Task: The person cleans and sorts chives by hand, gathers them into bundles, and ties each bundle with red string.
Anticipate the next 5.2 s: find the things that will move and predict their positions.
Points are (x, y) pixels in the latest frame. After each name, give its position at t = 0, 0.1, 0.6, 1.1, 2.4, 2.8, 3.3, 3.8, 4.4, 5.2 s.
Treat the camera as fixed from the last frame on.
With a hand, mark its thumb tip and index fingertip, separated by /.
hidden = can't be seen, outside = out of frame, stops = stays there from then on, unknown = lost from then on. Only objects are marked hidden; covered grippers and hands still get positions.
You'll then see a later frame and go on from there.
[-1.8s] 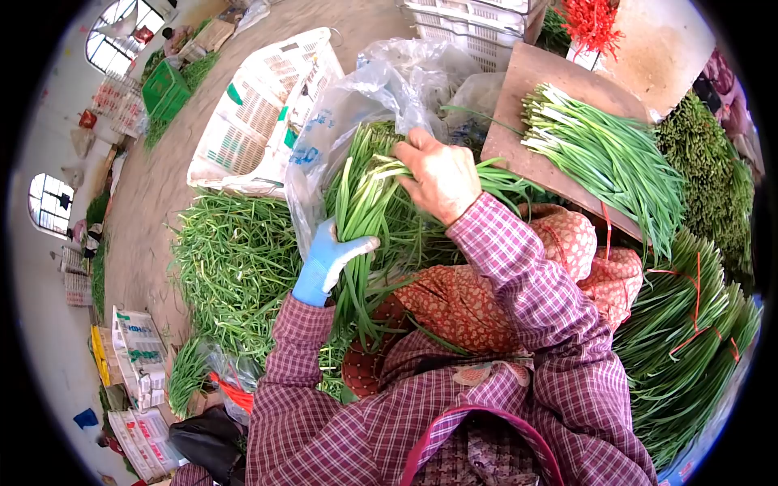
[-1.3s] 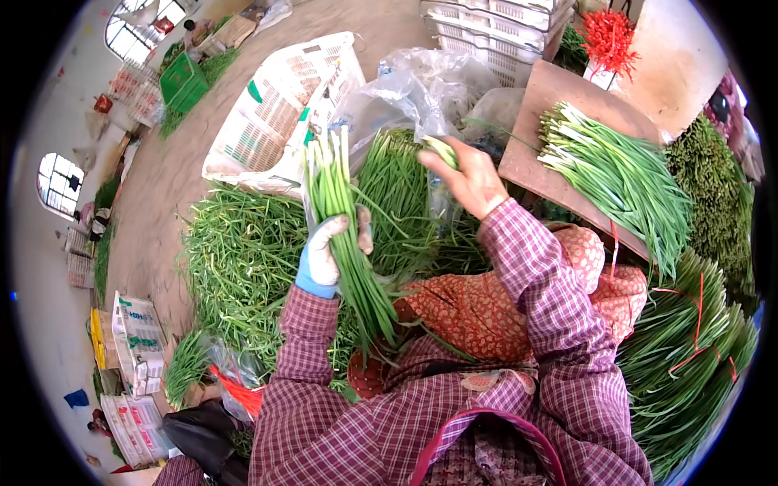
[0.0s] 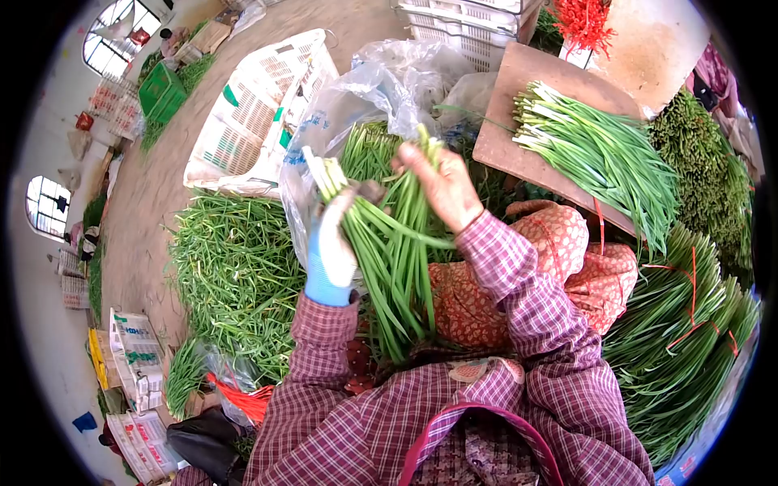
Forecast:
handful of green chives: (372, 249) (349, 246) (331, 230) (310, 243) (430, 242) (442, 269) (329, 176) (269, 141) (432, 148) (510, 253)
small bunch of chive stalks: (413, 207) (432, 201) (374, 190) (452, 200) hidden hidden hidden hidden hidden hidden
left hand: (345, 189)/(357, 184) (306, 186)/(321, 179) (301, 170)/(304, 155) (304, 189)/(312, 177) (404, 173)/(418, 151) (394, 181)/(451, 183) (230, 79)/(246, 71) (169, 85)/(176, 75) (468, 140)/(459, 114) (574, 328)/(578, 323)
right hand: (403, 152)/(396, 160) (448, 117)/(436, 132) (331, 192)/(343, 165) (408, 171)/(410, 164) (371, 142)/(415, 44) (384, 185)/(389, 177) (368, 209)/(363, 151) (461, 173)/(471, 146) (434, 142)/(409, 105) (553, 256)/(554, 247)

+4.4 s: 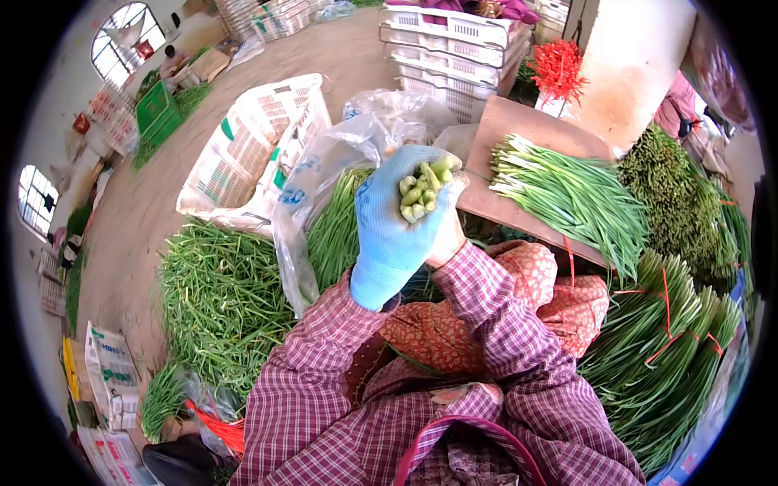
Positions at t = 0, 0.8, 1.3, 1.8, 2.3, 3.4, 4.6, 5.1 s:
handful of green chives: (422, 194) (486, 286) (482, 282) (488, 273) (499, 263) (593, 159) hidden hidden
large bundle of cleaned chives: (569, 192) (569, 192) (569, 192) (569, 192) (569, 192) (569, 192) (591, 201) (596, 199)
left hand: (451, 188)/(446, 168) (549, 350)/(552, 344) (543, 346)/(548, 342) (545, 332)/(560, 323) (525, 292)/(536, 264) (377, 7)/(402, 14) (545, 219)/(579, 179) (544, 219)/(577, 183)
right hand: (423, 189)/(403, 157) (525, 285)/(526, 278) (520, 298)/(525, 291) (538, 272)/(540, 272) (551, 218)/(554, 224) (612, 157)/(614, 144) (618, 266)/(628, 240) (634, 200)/(635, 198)

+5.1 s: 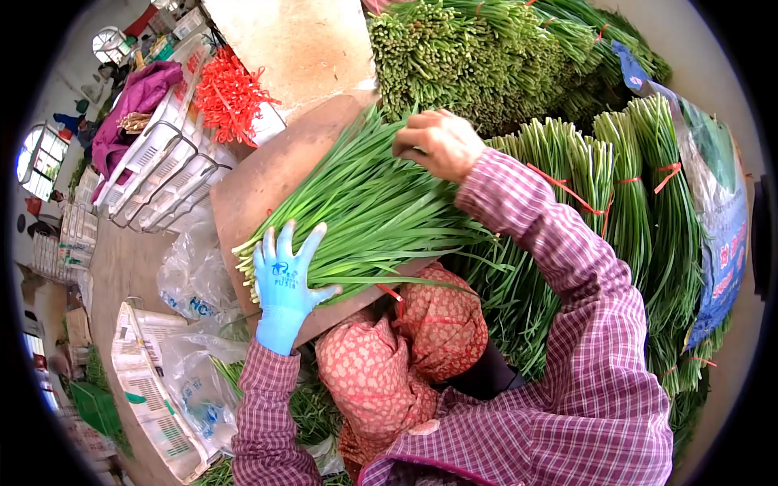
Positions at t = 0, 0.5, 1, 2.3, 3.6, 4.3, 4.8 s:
large bundle of cleaned chives: (359, 213) (353, 212) (361, 210) (381, 202) (381, 198) (383, 205) (373, 201)
left hand: (333, 291)/(321, 226) (332, 291)/(319, 226) (333, 291)/(318, 225) (335, 288)/(320, 222) (334, 293)/(303, 215) (330, 286)/(302, 210) unknown
right hand: (404, 153)/(404, 148) (399, 170)/(394, 159) (429, 103)/(435, 106) (453, 168)/(458, 162) (345, 239)/(333, 214) (439, 163)/(442, 160) (427, 172)/(430, 156)

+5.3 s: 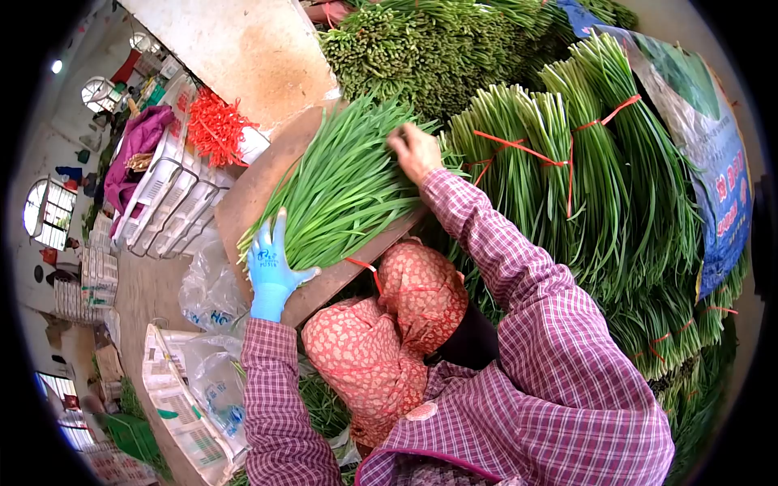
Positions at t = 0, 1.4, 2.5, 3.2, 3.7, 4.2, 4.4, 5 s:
large bundle of cleaned chives: (337, 191) (345, 186) (342, 190) (338, 189) (333, 200) (315, 206) (311, 208) (309, 203)
red tie string: (366, 266) (366, 266) (366, 266) (366, 266) (355, 265) (296, 249) (272, 242) (272, 240)
right hand: (391, 138)/(396, 138) (413, 165)/(414, 152) (407, 189)/(410, 196) (400, 174)/(410, 173) (378, 274)/(368, 270) (283, 284)/(282, 276) (264, 241)/(271, 229) (258, 228)/(264, 215)

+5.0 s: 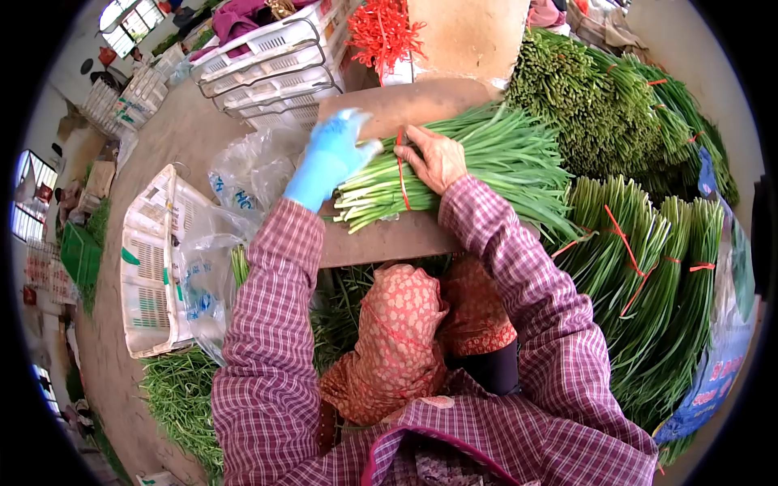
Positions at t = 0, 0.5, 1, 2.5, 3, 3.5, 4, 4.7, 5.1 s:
large bundle of cleaned chives: (462, 164) (465, 170) (466, 181) (468, 185) (471, 181) (468, 178) (467, 192) (464, 202) (463, 199)
red tie string: (400, 170) (399, 191) (409, 206) (399, 213) (401, 210) (403, 209) (409, 222) stops
left hand: (379, 150)/(366, 116) (403, 140)/(391, 147) (399, 177)/(397, 165) (390, 144)/(377, 146) (393, 152)/(381, 150) (391, 153)/(376, 148) (411, 172)/(403, 169) (395, 185)/(394, 180) (397, 192)/(397, 184)
right hand: (398, 150)/(409, 143) (400, 159)/(406, 151) (409, 193)/(412, 179) (407, 198)/(410, 185) (408, 197)/(411, 185) (407, 198)/(408, 184) (412, 215)/(415, 205) (407, 212)/(419, 206) (407, 209)/(420, 204)

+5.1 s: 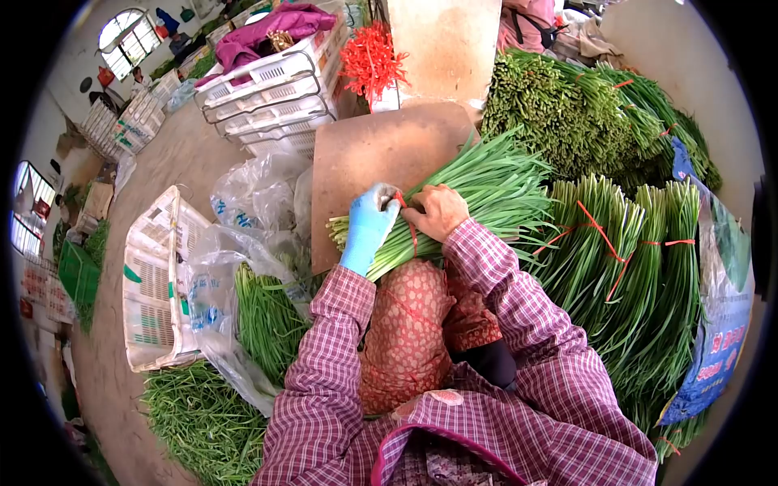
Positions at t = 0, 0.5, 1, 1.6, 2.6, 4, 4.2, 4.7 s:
large bundle of cleaned chives: (452, 203) (448, 208) (445, 207) (443, 196) (433, 191) (337, 263) (292, 171) (353, 135)
red tie string: (410, 221) (407, 207) (410, 205) hidden (393, 166) (336, 237) (356, 215) (392, 198)
left hand: (395, 201)/(395, 194) (420, 241)/(404, 205) (420, 242)/(406, 210) (400, 241)/(385, 199) (394, 187)/(386, 193) (273, 243)/(350, 207) (246, 170)/(283, 144) (353, 209)/(320, 165)
right hand: (406, 213)/(416, 209) (406, 217)/(424, 207) (408, 214)/(412, 204) (381, 187)/(390, 194) (390, 134)/(385, 137) (359, 194)/(351, 206) (380, 159)/(369, 167) (409, 165)/(402, 171)

